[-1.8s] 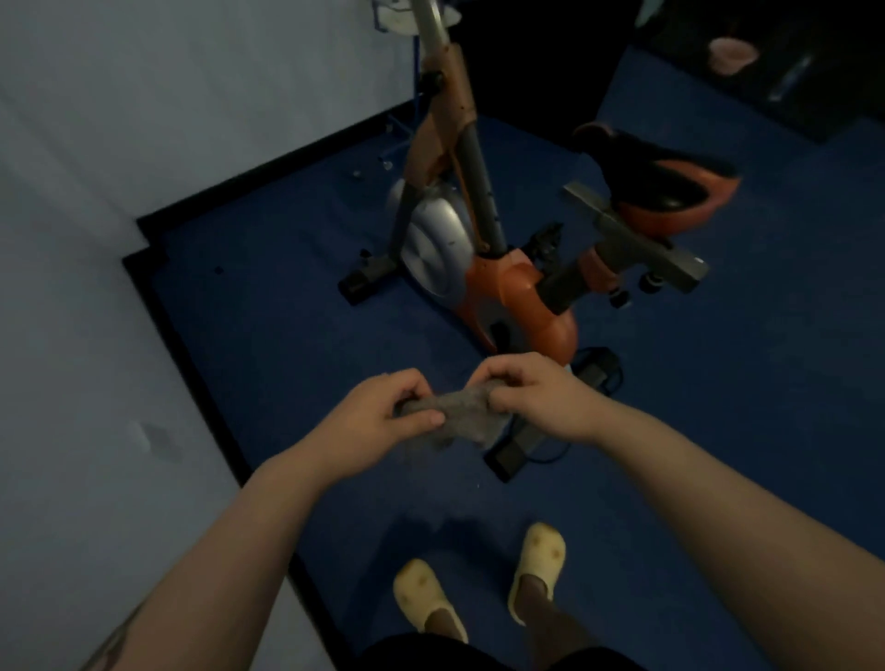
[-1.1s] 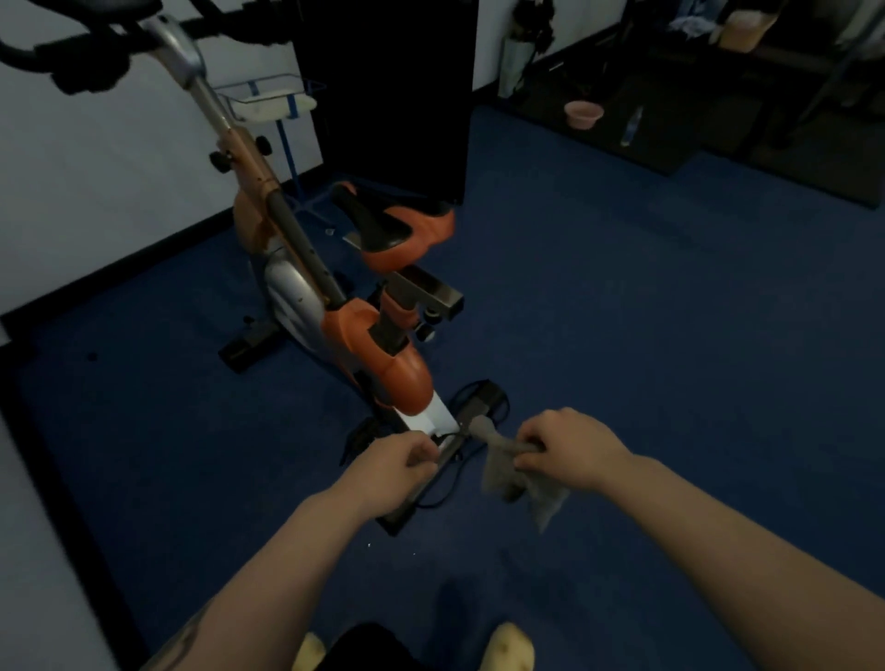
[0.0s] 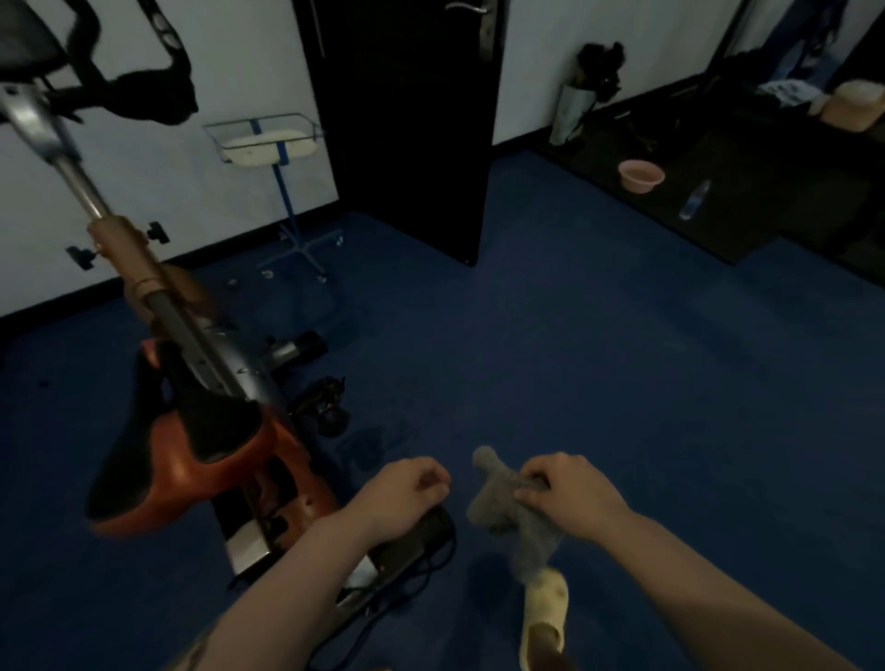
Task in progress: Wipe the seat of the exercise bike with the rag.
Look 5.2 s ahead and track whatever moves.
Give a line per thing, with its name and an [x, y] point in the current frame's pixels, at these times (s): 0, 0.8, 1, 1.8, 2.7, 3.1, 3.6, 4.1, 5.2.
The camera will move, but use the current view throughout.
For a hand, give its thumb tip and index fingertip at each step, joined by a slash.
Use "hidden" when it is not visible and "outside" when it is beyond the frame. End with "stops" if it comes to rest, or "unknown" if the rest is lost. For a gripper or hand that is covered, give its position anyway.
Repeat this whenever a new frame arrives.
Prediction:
gray rag: [509, 512] [470, 268] [433, 205] [293, 92] [175, 82] [157, 70] [168, 78] [175, 84] [171, 97]
left hand: [446, 486]/[451, 487] [431, 287]/[435, 285] [397, 230]/[400, 230] [261, 111]/[264, 106] [67, 80]/[77, 74] [41, 94]/[42, 93] stops
right hand: [514, 487]/[516, 488] [468, 255]/[470, 259] [432, 196]/[436, 200] [283, 76]/[284, 80] [178, 59]/[179, 57] [120, 63]/[123, 63] [150, 95]/[137, 73] [170, 110]/[149, 81] [168, 79]/[152, 56]

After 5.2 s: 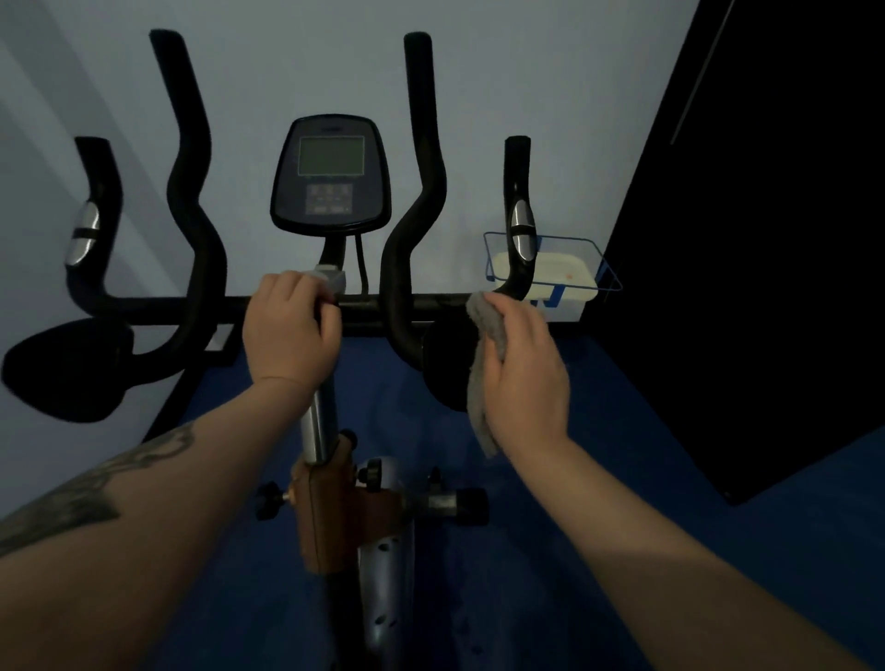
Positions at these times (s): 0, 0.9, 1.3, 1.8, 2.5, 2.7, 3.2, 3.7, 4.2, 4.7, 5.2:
gray rag: [484, 362] [429, 320] [408, 295] [430, 315] [444, 359] [436, 334] [508, 350] [524, 350] [510, 353] [439, 373] [416, 339]
right hand: [494, 335]/[489, 294] [412, 280]/[399, 259] [408, 308]/[399, 276] [435, 312]/[419, 282] [432, 365]/[440, 327] [439, 325]/[438, 292] [502, 336]/[529, 296] [516, 343]/[542, 326] [514, 383]/[513, 335] [451, 406]/[439, 353] [388, 355]/[384, 330]

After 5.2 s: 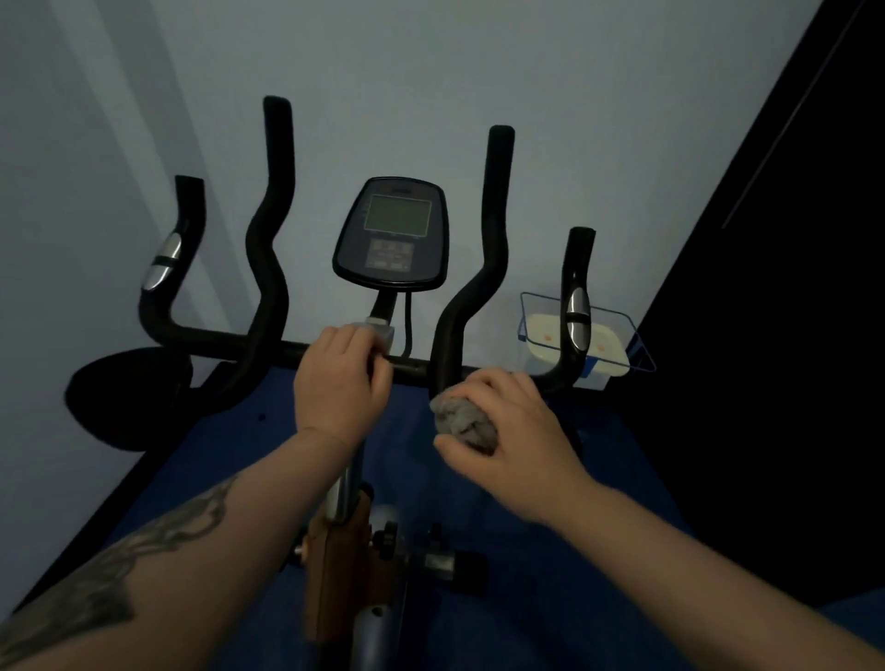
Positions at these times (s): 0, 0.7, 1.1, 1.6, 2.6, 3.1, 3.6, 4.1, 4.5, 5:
gray rag: [466, 422] [418, 363] [392, 357] [430, 343] [435, 386] [431, 354] [448, 332] [418, 341] [400, 364] [390, 379]
left hand: [372, 357]/[370, 357] [338, 350]/[346, 334] [338, 350]/[347, 340] [339, 350]/[353, 340] [349, 347]/[366, 342] [357, 343]/[368, 345] [359, 345]/[368, 345] [347, 343]/[361, 339] [334, 357]/[345, 341] [334, 357]/[347, 348]
right hand: [436, 436]/[434, 406] [412, 364]/[388, 365] [392, 360]/[368, 354] [436, 361]/[411, 348] [436, 407]/[419, 396] [412, 367]/[408, 343] [442, 341]/[428, 326] [405, 342]/[409, 332] [396, 375]/[388, 340] [398, 371]/[400, 363]

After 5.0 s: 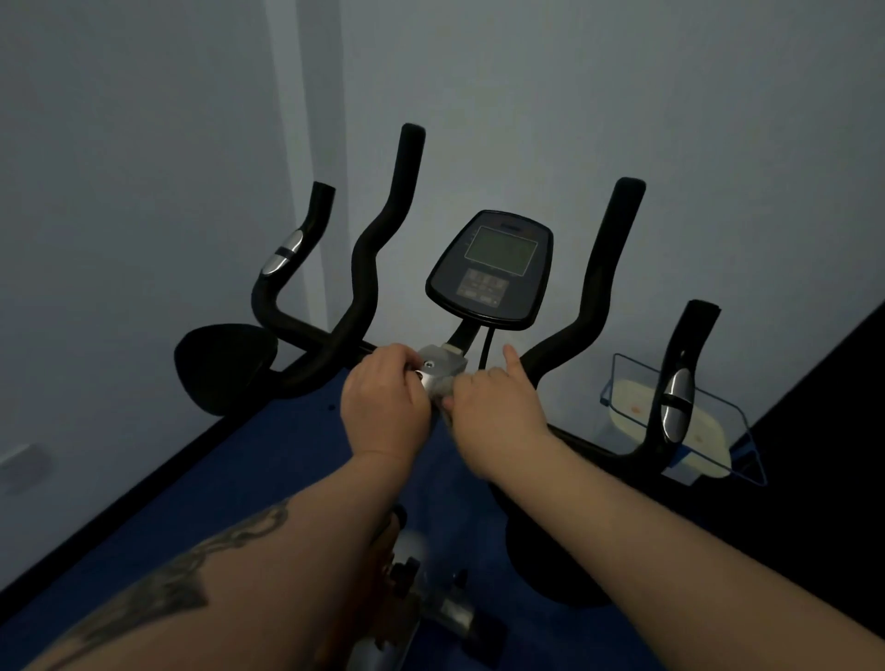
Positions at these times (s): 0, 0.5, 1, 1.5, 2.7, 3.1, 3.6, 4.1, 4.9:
gray rag: [449, 411] [453, 408] [449, 401] [457, 403] [449, 397] [449, 398] [447, 398] [450, 399] [454, 393]
left hand: [402, 375]/[416, 369] [405, 375]/[419, 370] [404, 375]/[420, 369] [425, 378]/[424, 364] [404, 372]/[423, 370] stops

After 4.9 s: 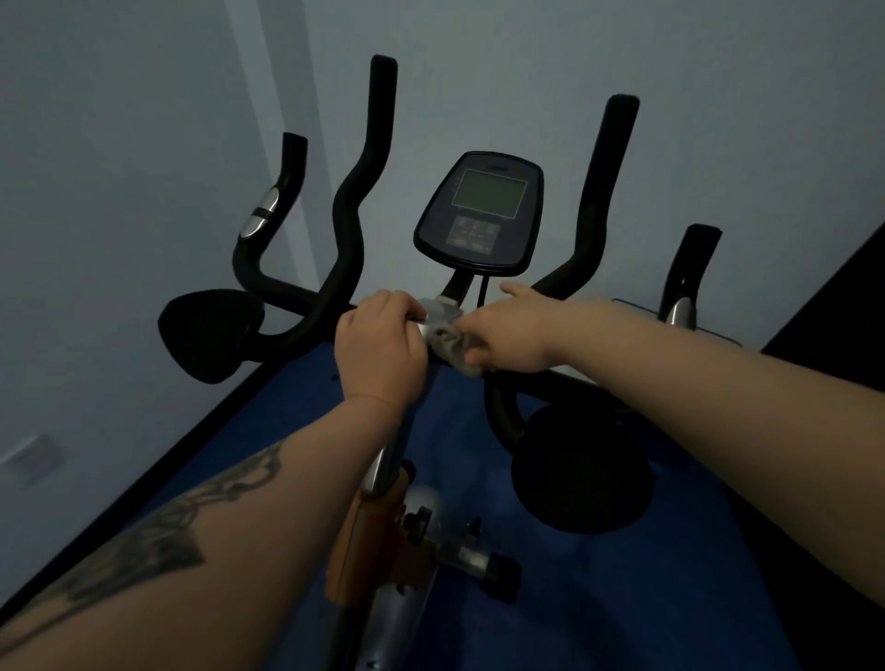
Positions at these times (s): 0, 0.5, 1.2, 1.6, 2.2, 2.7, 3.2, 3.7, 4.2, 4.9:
right hand: [460, 350]/[468, 346] [455, 360]/[460, 337] [456, 353]/[451, 355] [457, 343]/[448, 342] [460, 343]/[449, 340] [470, 350]/[463, 344] [468, 352]/[468, 346] [468, 353]/[459, 347] [465, 340]/[474, 345] [457, 340]/[465, 342]

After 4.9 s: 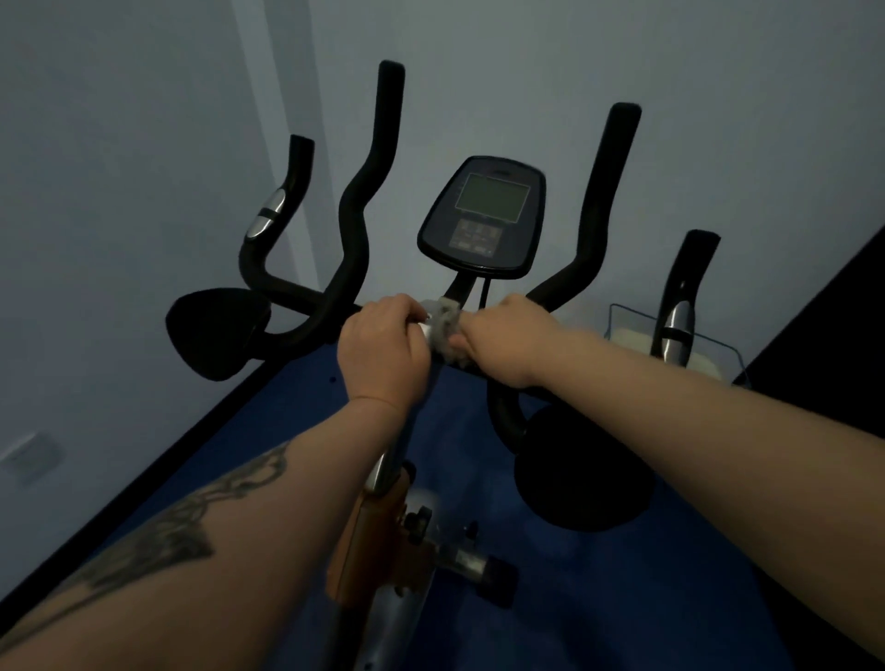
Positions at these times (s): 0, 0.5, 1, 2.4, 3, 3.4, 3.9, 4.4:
gray rag: [447, 331] [449, 346] [447, 349] [556, 380] [539, 370] [539, 368] [559, 375] [527, 368]
left hand: [405, 325]/[420, 323] [405, 326]/[420, 322] [405, 325]/[420, 320] [470, 320]/[468, 326] [473, 323]/[465, 328] [463, 329]/[462, 332] [530, 366]/[529, 341] [507, 397]/[513, 381]
right hand: [459, 340]/[467, 343] [467, 349]/[472, 347] [471, 359]/[463, 335] [558, 376]/[558, 385] [527, 369]/[521, 374] [534, 374]/[532, 371] [556, 388]/[545, 362] [534, 383]/[522, 360]

